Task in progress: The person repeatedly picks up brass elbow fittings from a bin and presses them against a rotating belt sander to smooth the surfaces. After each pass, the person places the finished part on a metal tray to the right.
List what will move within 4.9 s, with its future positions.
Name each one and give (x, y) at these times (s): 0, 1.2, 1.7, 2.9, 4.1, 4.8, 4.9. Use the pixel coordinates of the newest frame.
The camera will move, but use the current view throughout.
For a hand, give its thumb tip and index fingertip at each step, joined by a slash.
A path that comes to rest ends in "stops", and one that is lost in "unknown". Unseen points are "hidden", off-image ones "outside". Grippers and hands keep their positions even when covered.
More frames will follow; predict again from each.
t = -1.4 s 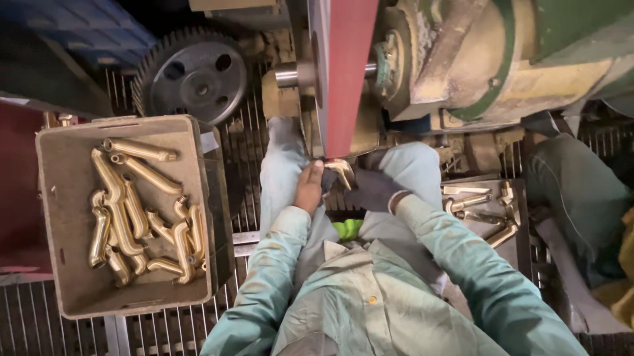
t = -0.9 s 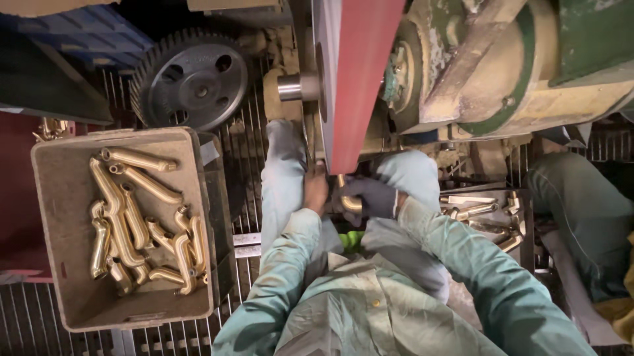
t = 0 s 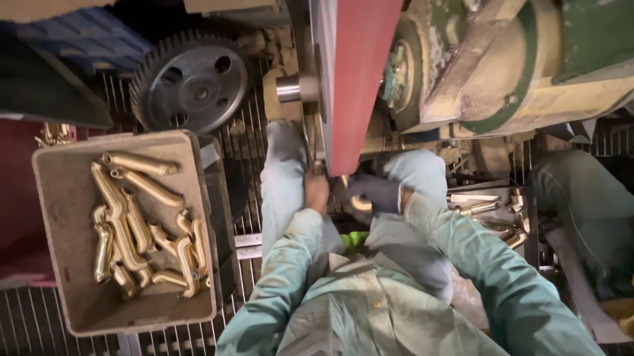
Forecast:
brass elbow fitting: (353, 196) (344, 175) (367, 181) (353, 174) (346, 172) (395, 187) (411, 185)
left hand: (317, 163)/(323, 164) (314, 163)/(326, 181) (315, 155)/(324, 171) (317, 166)/(326, 178) (310, 158)/(324, 167) (313, 175)/(318, 179) (311, 173)/(321, 181)
right hand: (347, 193)/(346, 197) (359, 181)/(360, 168) (351, 189)/(359, 193) (369, 188)/(375, 177) (364, 174)/(367, 167) (387, 207)/(401, 193) (404, 207)/(413, 193)

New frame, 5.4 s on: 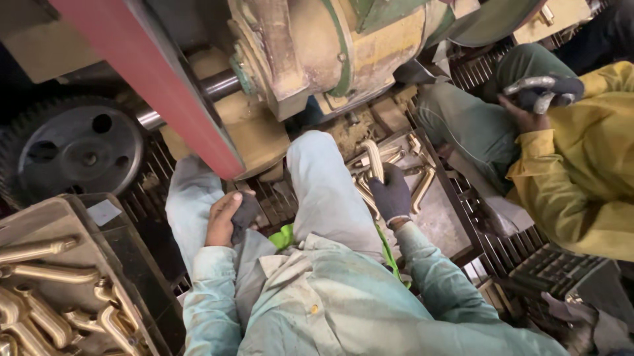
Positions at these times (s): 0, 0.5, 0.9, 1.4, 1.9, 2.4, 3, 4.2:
brass elbow fitting: (375, 163) (382, 179) (381, 184) (389, 191) stops
brass elbow fitting: (35, 251) (35, 251) (35, 251) (35, 251) (35, 251) (35, 251) (35, 251) (125, 282)
dark grey cloth pad: (245, 211) (251, 210) (252, 214) (243, 216) (227, 215) (172, 236) (89, 270) (120, 324)
left hand: (238, 195)/(252, 195) (262, 214)/(261, 190) (260, 216)/(266, 193) (248, 216)/(253, 193) (236, 212)/(233, 192) (179, 226)/(171, 217) (100, 258)/(70, 255) (149, 309)/(132, 292)
right hand: (372, 180)/(381, 168) (391, 196)/(401, 187) (386, 184)/(388, 178) (278, 215)/(274, 206) (281, 215)/(277, 200) (278, 217)/(275, 204) (279, 220)/(277, 203) (275, 216)/(273, 205)

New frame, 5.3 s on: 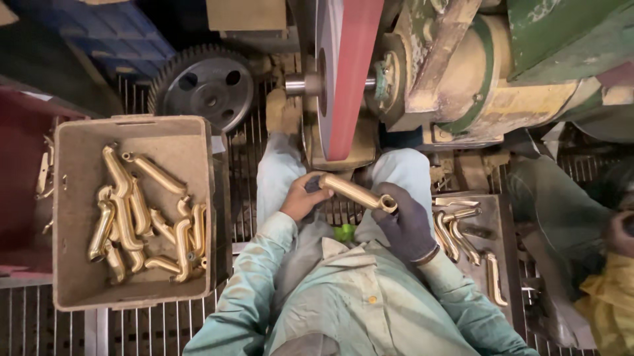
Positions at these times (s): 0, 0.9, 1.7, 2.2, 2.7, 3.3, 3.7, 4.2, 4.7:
brass elbow fitting: (355, 193) (352, 168) (350, 167) (347, 168) (346, 167) (346, 168) (344, 169) (350, 169) (354, 168)
dark grey cloth pad: (313, 184) (329, 175) (327, 172) (322, 172) (321, 173) (318, 174) (315, 174) (320, 172) (321, 171)
left hand: (332, 192)/(329, 177) (342, 175)/(343, 169) (336, 174)/(336, 169) (333, 173)/(332, 169) (331, 173)/(333, 168) (330, 176)/(330, 170) (329, 177)/(329, 171) (332, 175)/(333, 169) (335, 173)/(337, 169)
right hand: (378, 210)/(382, 189) (379, 166)/(374, 160) (379, 168)/(372, 167) (372, 171)/(371, 165) (378, 155)/(376, 158) (380, 159)/(367, 172) (376, 159)/(363, 174) (384, 164)/(368, 181) (386, 161)/(368, 174)

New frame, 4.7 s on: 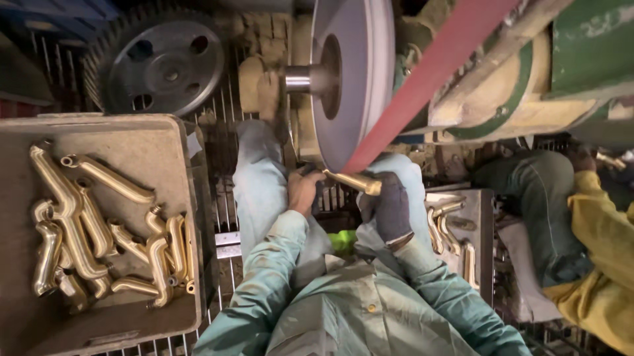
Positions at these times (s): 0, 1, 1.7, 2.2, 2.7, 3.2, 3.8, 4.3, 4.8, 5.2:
brass elbow fitting: (353, 181) (349, 198) (332, 206) (322, 192) (320, 184) (337, 177) (327, 179) (323, 181) (313, 181) (328, 181)
dark grey cloth pad: (306, 171) (299, 192) (292, 220) (286, 211) (288, 203) (302, 189) (297, 194) (294, 201) (293, 208) (305, 207)
left hand: (323, 174)/(325, 168) (316, 196)/(313, 176) (313, 225)/(309, 202) (300, 209)/(296, 193) (298, 193)/(295, 186) (315, 182)/(299, 160) (308, 185)/(304, 184) (302, 189)/(302, 186) (295, 190)/(297, 190) (310, 190)/(309, 189)
right hand: (390, 175)/(367, 186) (402, 209)/(380, 204) (374, 191)/(359, 189) (351, 178)/(339, 180) (351, 172)/(341, 172) (358, 173)/(352, 170) (354, 173)/(349, 171) (352, 166)/(348, 162) (344, 167)/(337, 161) (360, 161)/(347, 165)

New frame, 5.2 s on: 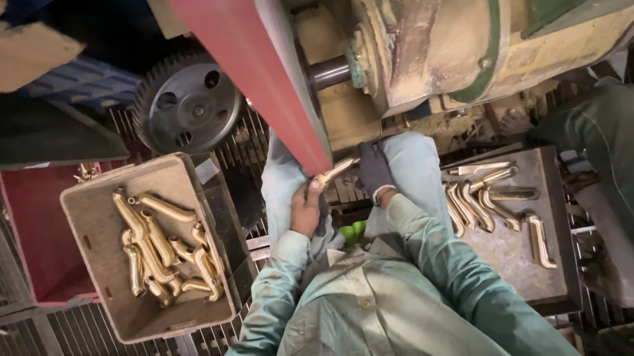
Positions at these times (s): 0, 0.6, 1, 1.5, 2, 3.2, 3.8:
brass elbow fitting: (335, 171) (335, 171) (327, 172) (320, 178) (325, 175) (327, 189) (322, 178)
dark grey cloth pad: (317, 201) (320, 199) (315, 202) (312, 213) (318, 211) (289, 212) (294, 214)
left hand: (315, 184)/(320, 182) (315, 180)/(325, 181) (307, 183)/(320, 186) (301, 187)/(316, 188) (310, 186)/(321, 188) (303, 206)/(298, 188) (294, 185)/(298, 184)
right hand: (363, 145)/(355, 151) (361, 147)/(355, 149) (353, 143)/(350, 145) (345, 149)/(342, 150) (351, 141)/(344, 143) (355, 193)/(354, 173) (352, 160)/(352, 164)

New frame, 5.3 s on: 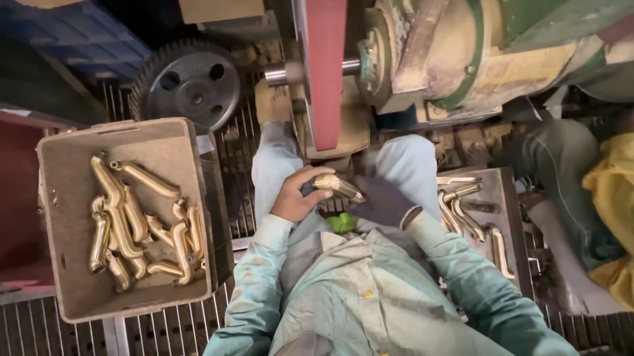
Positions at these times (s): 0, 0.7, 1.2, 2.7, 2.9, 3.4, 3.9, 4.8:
brass elbow fitting: (337, 185) (342, 180) (335, 175) (337, 173) (336, 166) (338, 175) (337, 177) (337, 168)
dark grey cloth pad: (308, 187) (276, 198) (318, 191) (324, 178) stops
left hand: (329, 195)/(329, 172) (285, 205)/(276, 186) (316, 174)/(327, 171) (318, 162)/(319, 163) (311, 164)/(322, 172) (313, 163)/(321, 168) (310, 167)/(318, 171) (308, 164)/(317, 174)
right hand: (352, 210)/(352, 187) (350, 204)/(360, 188) (346, 180)/(345, 161) (338, 205)/(337, 200) (340, 188)/(346, 175) (341, 207)/(344, 203) (342, 204)/(346, 200) (350, 188)/(353, 178)

